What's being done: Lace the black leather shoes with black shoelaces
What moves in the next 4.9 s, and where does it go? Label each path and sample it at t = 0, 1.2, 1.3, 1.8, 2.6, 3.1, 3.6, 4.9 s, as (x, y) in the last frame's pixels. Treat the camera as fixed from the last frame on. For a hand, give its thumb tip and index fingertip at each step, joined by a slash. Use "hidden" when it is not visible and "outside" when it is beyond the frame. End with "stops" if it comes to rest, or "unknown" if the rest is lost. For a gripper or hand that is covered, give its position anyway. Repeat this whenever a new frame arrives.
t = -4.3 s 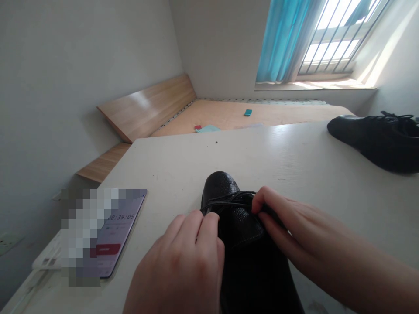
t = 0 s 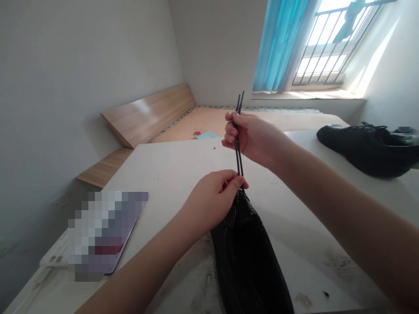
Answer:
black shoelace: (239, 161) (237, 178) (237, 178) (231, 185) (237, 182) (238, 187) (236, 195) (245, 189)
left hand: (242, 177)/(246, 194) (240, 177)/(245, 196) (238, 175)/(244, 194) (245, 182)/(252, 181) (236, 182)/(241, 173) (215, 162)/(217, 189) (228, 178)/(208, 197) (236, 192)/(232, 198)
right hand: (231, 114)/(228, 120) (244, 174)/(246, 187) (244, 175)/(248, 188) (238, 194)/(247, 199) (260, 162)/(257, 181) (269, 154)/(277, 169) (258, 155)/(264, 172) (256, 190)/(267, 196)

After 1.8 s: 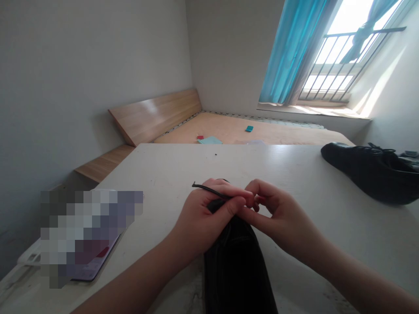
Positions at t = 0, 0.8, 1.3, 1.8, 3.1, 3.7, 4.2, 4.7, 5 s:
black shoelace: (229, 197) (235, 195) (236, 202) (233, 209) (243, 202) (249, 201) (247, 194) stops
left hand: (244, 196)/(251, 196) (235, 194)/(240, 185) (214, 171)/(213, 201) (226, 189)/(203, 208) (233, 205)/(229, 210) (245, 205)/(242, 212) (248, 198)/(245, 195) (252, 198)/(243, 198) (254, 198)/(245, 188)
right hand: (235, 208)/(245, 214) (261, 177)/(257, 197) (271, 169)/(279, 186) (260, 168)/(265, 187) (254, 205)/(265, 212) (261, 197)/(258, 207) (251, 198)/(248, 202) (241, 201)/(251, 201) (246, 195)/(252, 207)

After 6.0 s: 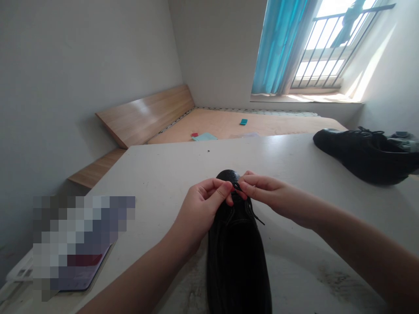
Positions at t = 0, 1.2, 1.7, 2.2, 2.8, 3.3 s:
left hand: (237, 181)/(231, 201) (235, 184)/(236, 205) (238, 190)/(241, 185) (235, 194)/(242, 187) (232, 201)/(231, 205) (228, 202)/(224, 205)
right hand: (236, 182)/(241, 203) (238, 188)/(237, 191) (238, 193)/(239, 190) (233, 196)/(235, 201) (236, 188)/(244, 202) (240, 178)/(246, 189)

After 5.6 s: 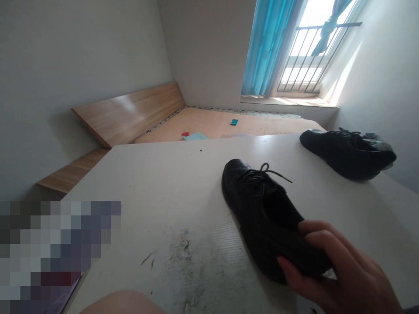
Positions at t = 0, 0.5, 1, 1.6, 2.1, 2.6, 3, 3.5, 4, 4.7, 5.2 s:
black leather shoe: (268, 220) (314, 166) (317, 156) stops
black leather shoe: (346, 154) (346, 154) (367, 144) (363, 145) (342, 151) (308, 162) (258, 177) (220, 195) (207, 246) stops
black shoelace: (346, 133) (346, 133) (346, 133) (346, 133) (346, 133) (346, 133) (346, 133) (346, 133) (346, 133) (346, 133) (225, 183)
right hand: (285, 252)/(303, 245) (322, 173)/(347, 163) (346, 155)/(362, 147) (354, 152)/(386, 154) unknown

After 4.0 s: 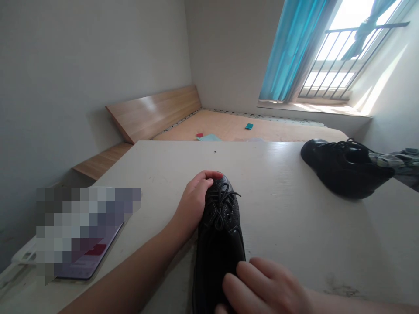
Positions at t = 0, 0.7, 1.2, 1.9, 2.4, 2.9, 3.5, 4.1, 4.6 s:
black leather shoe: (220, 240) (221, 241) (219, 238) (221, 238) (220, 229) (220, 218) (222, 232) stops
black shoelace: (221, 199) (221, 199) (237, 186) (239, 192) (207, 186) (216, 195) (219, 199) (222, 193) (214, 179)
left hand: (212, 181)/(222, 180) (223, 202)/(225, 194) (222, 201)/(224, 201) (222, 203)/(221, 202) (180, 159)/(167, 199) (174, 186)/(194, 206) (214, 195)/(212, 198) (220, 184)/(217, 189) (201, 181)/(190, 199)
right hand: (224, 283)/(222, 301) (248, 208)/(243, 190) (254, 175)/(249, 185) (245, 198)/(244, 192) (249, 198)/(242, 199) (237, 227)/(237, 231) (238, 200)/(241, 203) stops

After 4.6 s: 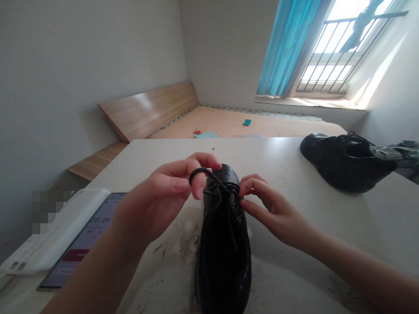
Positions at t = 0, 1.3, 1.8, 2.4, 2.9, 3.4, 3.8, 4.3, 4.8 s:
black shoelace: (213, 179) (226, 188) (261, 147) (224, 186) (228, 181) (229, 183) (244, 157) (236, 165) (214, 183)
left hand: (198, 182)/(186, 202) (216, 186)/(221, 197) (224, 188)/(219, 199) (212, 178)/(212, 184) (202, 184)/(217, 186) (219, 182)/(225, 186) (219, 182)/(219, 190) (221, 179)/(219, 187) (199, 160)/(212, 181)
right hand: (242, 200)/(242, 203) (230, 195)/(237, 199) (293, 100)/(303, 144) (235, 189)/(242, 194) (239, 173)/(241, 179) (235, 185)/(249, 193) (255, 140)/(271, 158) (249, 169)/(252, 181) (213, 238)/(213, 228)

